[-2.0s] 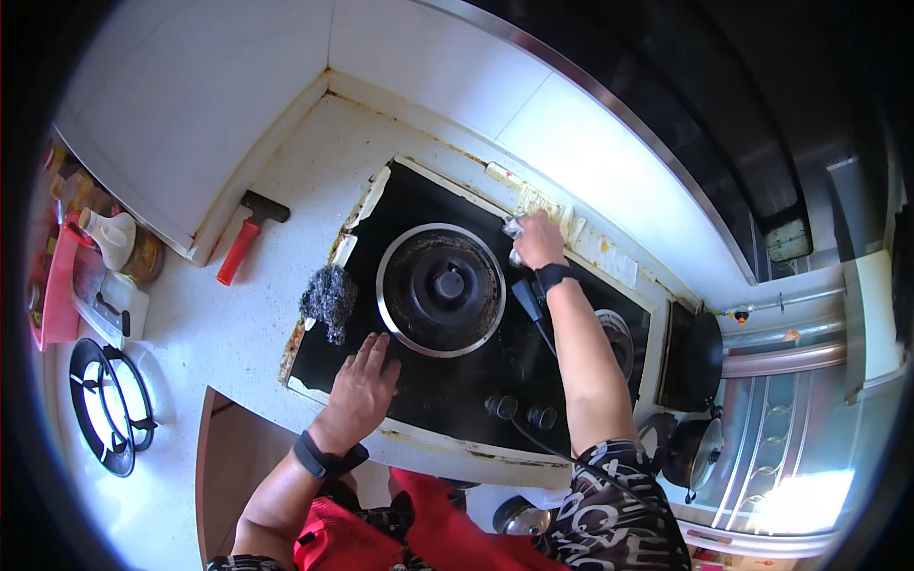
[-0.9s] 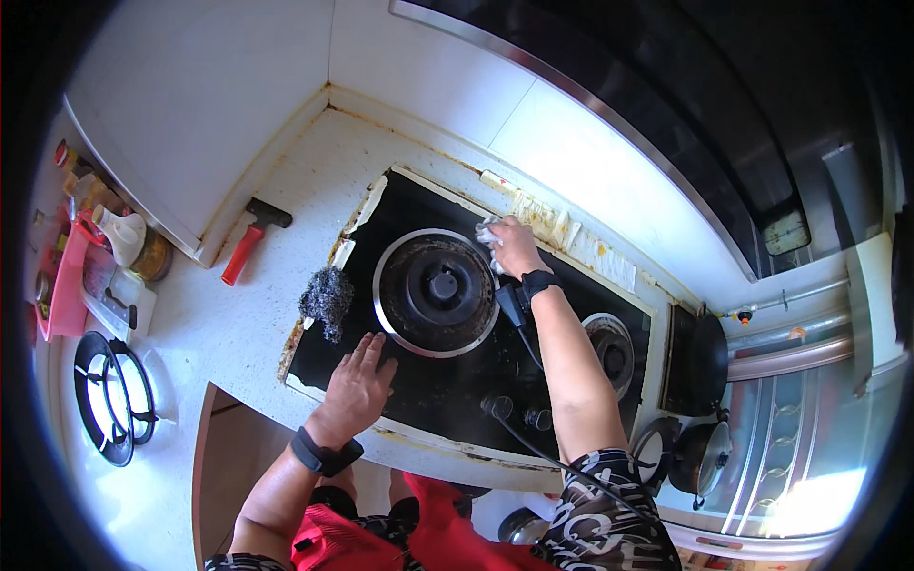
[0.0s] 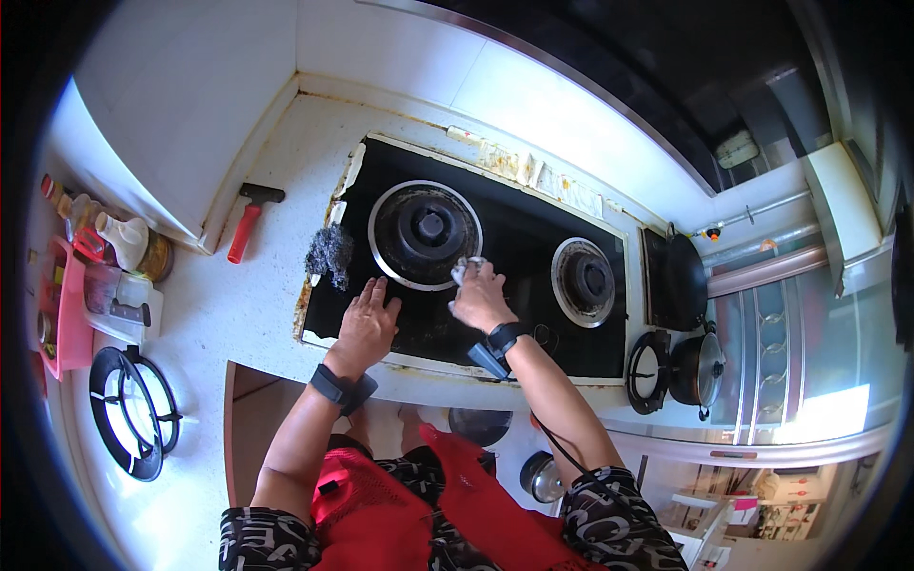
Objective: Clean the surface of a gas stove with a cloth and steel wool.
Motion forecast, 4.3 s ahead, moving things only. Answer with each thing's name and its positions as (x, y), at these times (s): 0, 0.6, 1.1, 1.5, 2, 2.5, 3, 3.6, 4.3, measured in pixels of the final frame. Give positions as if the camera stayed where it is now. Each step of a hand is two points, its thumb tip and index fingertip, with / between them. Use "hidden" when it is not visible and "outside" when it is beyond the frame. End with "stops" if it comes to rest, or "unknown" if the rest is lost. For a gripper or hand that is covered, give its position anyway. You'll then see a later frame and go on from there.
white-grey cleaning cloth: (466, 270) (506, 276) (537, 270) (507, 183) (504, 249) (458, 281) (481, 224) (458, 264) (478, 255)
left hand: (393, 323)/(394, 301) (387, 331)/(391, 304) (387, 324)/(390, 300) (390, 321)/(391, 300) (390, 317)/(392, 294) (387, 320)/(389, 299) (385, 320)/(388, 297) (386, 319)/(389, 297) (372, 335)/(376, 310)
right hand: (458, 296)/(470, 272) (509, 296)/(512, 268) (538, 266)/(539, 240) (507, 174)/(506, 157) (505, 239)/(506, 220) (444, 301)/(462, 281) (487, 248)/(485, 222) (456, 284)/(455, 270) (477, 268)/(475, 247)

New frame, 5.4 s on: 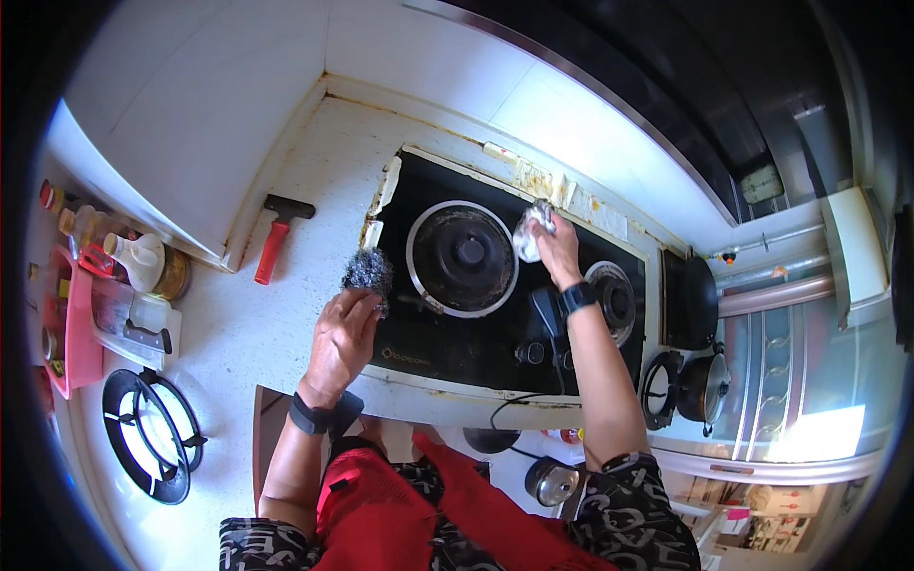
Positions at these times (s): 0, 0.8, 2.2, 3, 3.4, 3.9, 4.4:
white-grey cleaning cloth: (531, 231) (459, 196) (444, 298) (432, 209) (404, 268) (469, 339) (403, 331)
steel wool scrubber: (368, 274) (368, 274) (388, 294) (340, 353) (340, 375) (366, 432) (322, 394)
left hand: (371, 315)/(375, 300) (365, 330)/(367, 315) (381, 325)/(399, 279) (340, 373)/(338, 336) (346, 394)/(340, 358) (374, 442)/(364, 414) (339, 411)/(315, 374)
right hand: (531, 221)/(536, 216) (469, 205)/(465, 183) (466, 310)/(452, 293) (424, 210)/(433, 194) (410, 284)/(409, 266) (480, 347)/(475, 330) (411, 336)/(412, 313)

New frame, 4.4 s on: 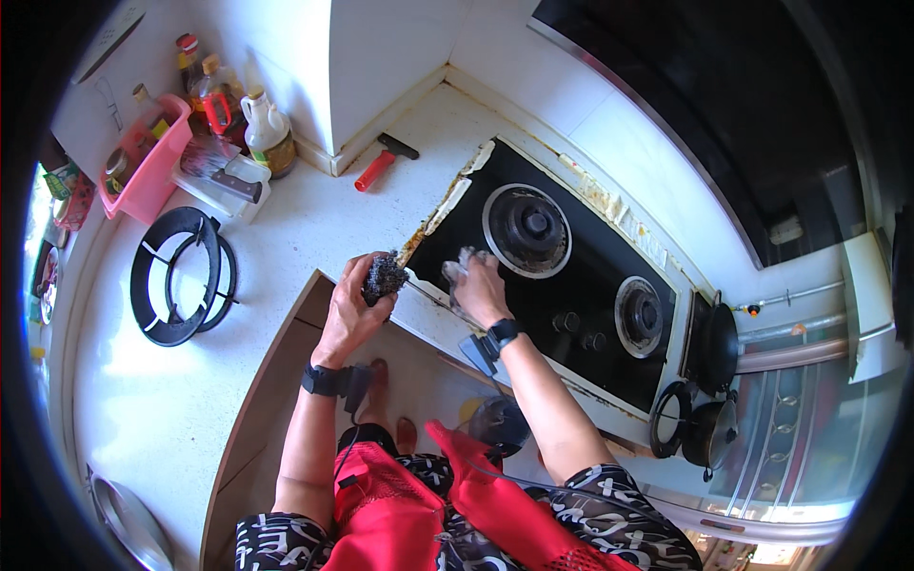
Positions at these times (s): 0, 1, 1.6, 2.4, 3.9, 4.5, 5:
white-grey cleaning cloth: (457, 273) (467, 301) (456, 344) (143, 540) (132, 537) (146, 523) (150, 528)
steel wool scrubber: (383, 276) (363, 373) (262, 491) hidden hidden hidden hidden
left hand: (389, 299)/(383, 258) (375, 392)/(363, 353) (283, 502)/(258, 476) unknown
right hand: (463, 277)/(469, 260) (480, 323)/(460, 313) (447, 356)/(441, 329) (142, 547)/(130, 530) unknown

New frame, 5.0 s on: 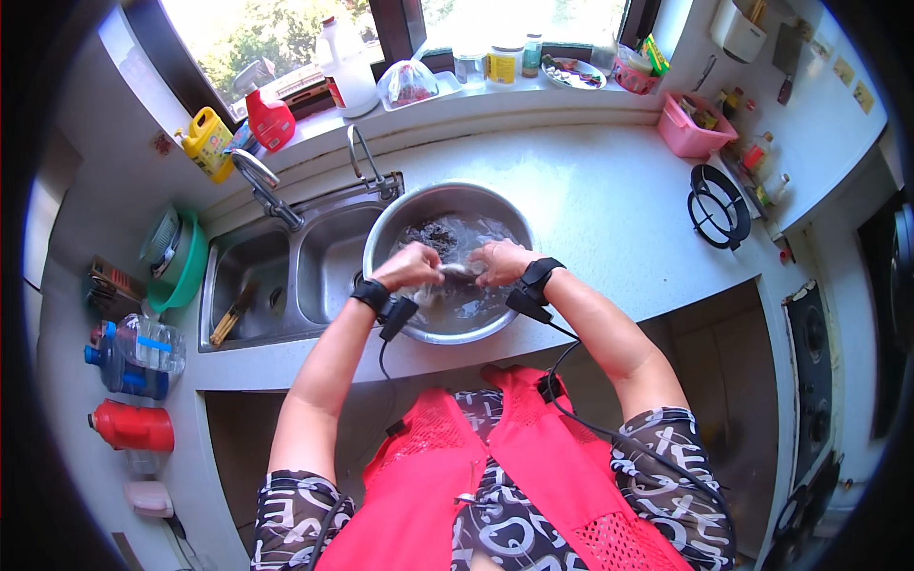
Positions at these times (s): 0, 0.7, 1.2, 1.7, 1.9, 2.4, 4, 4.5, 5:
white-grey cleaning cloth: (454, 273) (442, 261) (443, 251) (447, 271) (442, 271) (463, 265) (443, 249) (450, 256) (464, 255)
left hand: (439, 279)/(436, 275) (414, 255)/(429, 251) (439, 260)/(447, 250) (451, 274)/(461, 259) (446, 269)/(456, 258) (444, 276)/(454, 261) (444, 236)/(459, 236) (428, 242)/(447, 240) (434, 252)/(453, 245)
right hand: (481, 284)/(472, 262) (437, 267)/(446, 240) (437, 272)/(435, 256) (459, 264)/(462, 252) (446, 268)/(450, 257) (444, 275)/(446, 261) (447, 246)/(448, 237) (418, 264)/(428, 244) (431, 255)/(438, 238)

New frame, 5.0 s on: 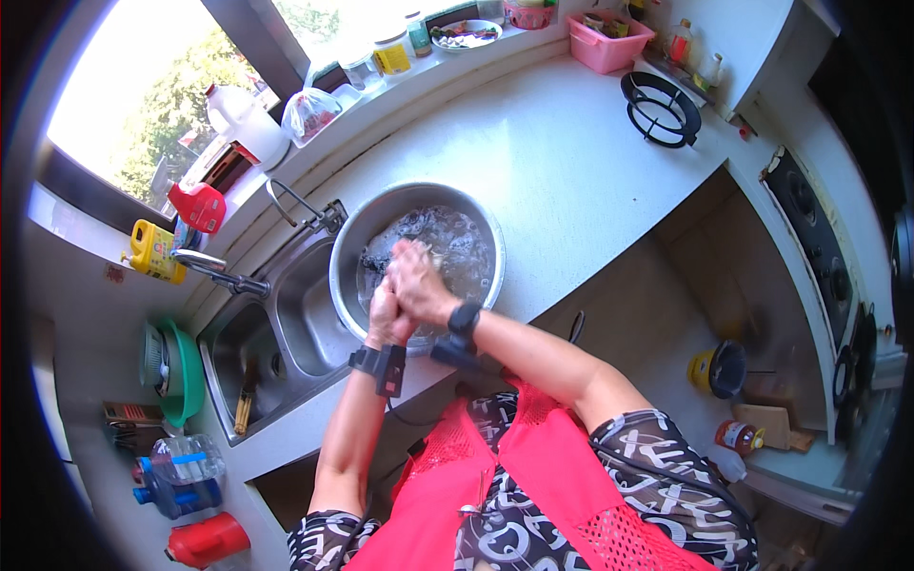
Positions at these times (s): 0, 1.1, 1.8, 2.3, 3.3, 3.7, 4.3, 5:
white-grey cleaning cloth: (424, 257) (414, 263) (416, 257) (421, 267) (416, 277) (429, 286) (423, 277) (434, 284)
left hand: (394, 266)/(410, 252) (388, 259)/(413, 260) (409, 261)/(423, 248) (409, 252)/(425, 250) (409, 281)/(422, 269) (412, 276)/(408, 240) (439, 287)/(442, 260) (378, 257)/(376, 232)
right hand: (393, 272)/(393, 251) (394, 290)/(387, 287) (419, 249)/(426, 238) (411, 275)/(412, 256) (420, 260)/(430, 253) (439, 271)/(435, 245) (406, 236)/(410, 232) (454, 267)/(441, 238)

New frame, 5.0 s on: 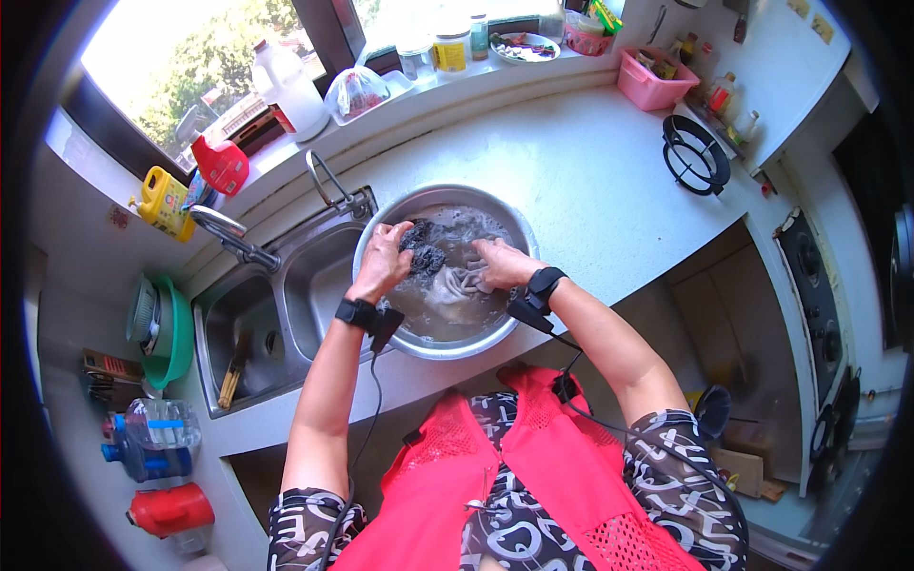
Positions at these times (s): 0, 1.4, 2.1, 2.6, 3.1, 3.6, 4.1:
white-grey cleaning cloth: (457, 288) (429, 277) (456, 277) (457, 280) (454, 272) (430, 284) (443, 276)
left hand: (405, 251)/(407, 225) (427, 274)/(436, 262) (458, 281)/(465, 263) (447, 286)/(458, 267) (430, 269)/(447, 265) (435, 272)/(444, 263) (445, 279)/(455, 267)
right hand: (482, 275)/(472, 243) (435, 281)/(437, 265) (464, 266)/(468, 249) (466, 263)/(474, 246) (423, 294)/(430, 281) (434, 280)/(439, 264) (458, 271)/(459, 248)

